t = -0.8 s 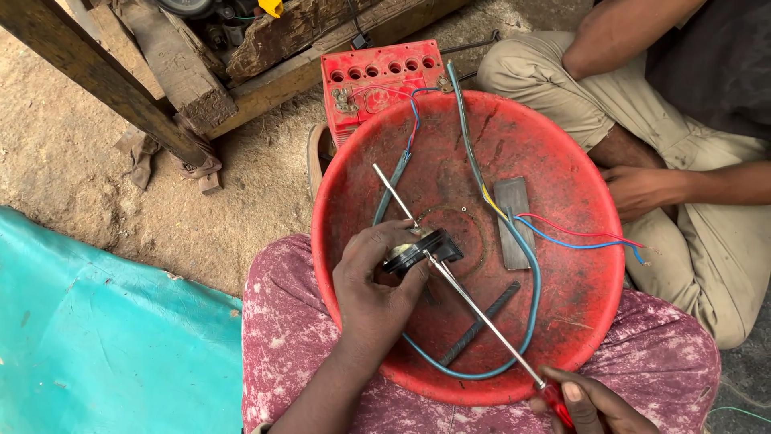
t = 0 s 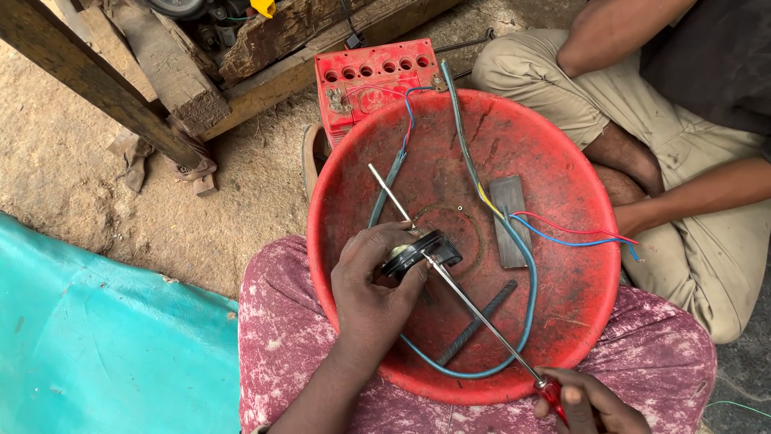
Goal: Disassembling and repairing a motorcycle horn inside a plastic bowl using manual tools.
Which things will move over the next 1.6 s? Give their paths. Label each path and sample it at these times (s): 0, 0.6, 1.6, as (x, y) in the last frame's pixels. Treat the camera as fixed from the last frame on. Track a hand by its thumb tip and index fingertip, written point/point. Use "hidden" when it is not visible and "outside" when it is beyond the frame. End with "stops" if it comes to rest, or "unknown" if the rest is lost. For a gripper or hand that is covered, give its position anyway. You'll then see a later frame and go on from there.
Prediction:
right hand: (561, 397)/(553, 370) (543, 404)/(544, 382) (544, 413)/(542, 379)

